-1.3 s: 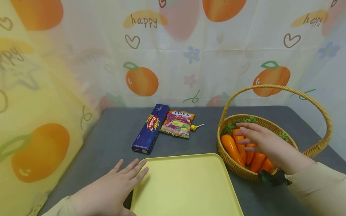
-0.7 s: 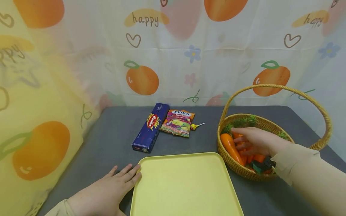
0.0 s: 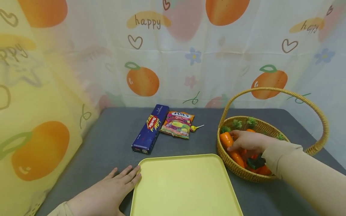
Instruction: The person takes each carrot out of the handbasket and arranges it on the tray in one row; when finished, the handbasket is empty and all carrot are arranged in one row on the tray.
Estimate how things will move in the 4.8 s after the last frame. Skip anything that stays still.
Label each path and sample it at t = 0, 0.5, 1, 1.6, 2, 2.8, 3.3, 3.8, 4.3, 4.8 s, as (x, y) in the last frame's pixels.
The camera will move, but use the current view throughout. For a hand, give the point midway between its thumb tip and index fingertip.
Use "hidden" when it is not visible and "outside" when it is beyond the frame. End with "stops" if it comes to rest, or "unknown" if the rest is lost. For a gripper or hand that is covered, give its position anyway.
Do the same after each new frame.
orange carrot with green top: (231, 148) (236, 141) (194, 166) (154, 185) (144, 193) (143, 196) stops
orange carrot with green top: (239, 146) (239, 146) (239, 146) (239, 146) (239, 146) (239, 146) (239, 146) (239, 146) (231, 144) (230, 144)
right hand: (225, 141) (225, 130) (184, 149) (149, 170) (143, 177) (185, 133) (252, 111) (247, 121) (236, 124) (224, 133)

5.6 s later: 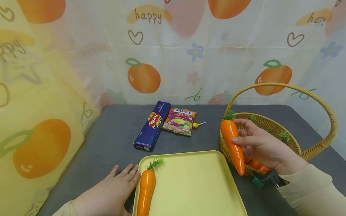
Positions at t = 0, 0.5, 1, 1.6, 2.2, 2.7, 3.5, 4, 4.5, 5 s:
orange carrot with green top: (234, 145) (199, 173) (174, 188) (162, 196) (159, 198) stops
orange carrot with green top: (252, 143) (252, 143) (252, 143) (252, 143) (252, 143) (252, 143) (252, 143) (245, 143) (231, 141) (232, 139)
right hand: (229, 130) (193, 155) (168, 173) (160, 183) (173, 159) (225, 121) (274, 115) (253, 115) (234, 119) (228, 125)

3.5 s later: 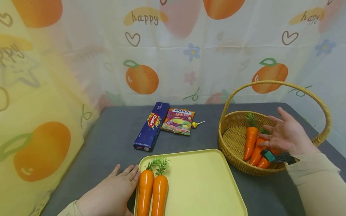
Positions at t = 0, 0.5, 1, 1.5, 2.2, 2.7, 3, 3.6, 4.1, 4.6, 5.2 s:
orange carrot with green top: (250, 142) (243, 141) (230, 139) (231, 137) (229, 131) (203, 158) (193, 171) (182, 185) (177, 190) (176, 192) (182, 192)
right hand: (271, 113) (251, 113) (232, 118) (226, 123) (225, 111) (197, 132) (185, 145) (173, 166) (170, 172) (174, 170) (242, 122)

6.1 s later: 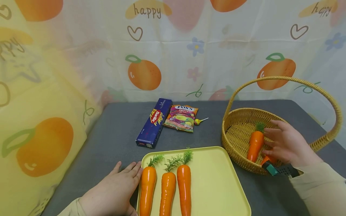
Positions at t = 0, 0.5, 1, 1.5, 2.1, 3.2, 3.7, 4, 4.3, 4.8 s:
orange carrot with green top: (255, 146) (240, 142) (235, 140) (238, 137) (217, 164) (199, 186) stops
orange carrot with green top: (269, 160) (269, 160) (269, 160) (269, 160) (269, 160) (269, 160) (269, 160) (269, 160) (269, 160) (263, 149)
right hand: (268, 122) (242, 122) (228, 130) (234, 127) (214, 150) (210, 163) (273, 119) (294, 113) (306, 122) (287, 126)

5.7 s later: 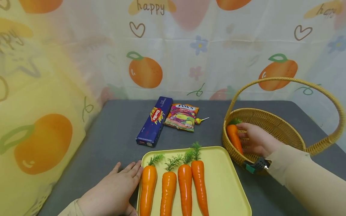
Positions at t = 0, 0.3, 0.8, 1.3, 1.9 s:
orange carrot with green top: (235, 139) (235, 136) (238, 134) (224, 156) (220, 179)
right hand: (230, 127) (232, 126) (234, 123) (219, 142) (215, 166)

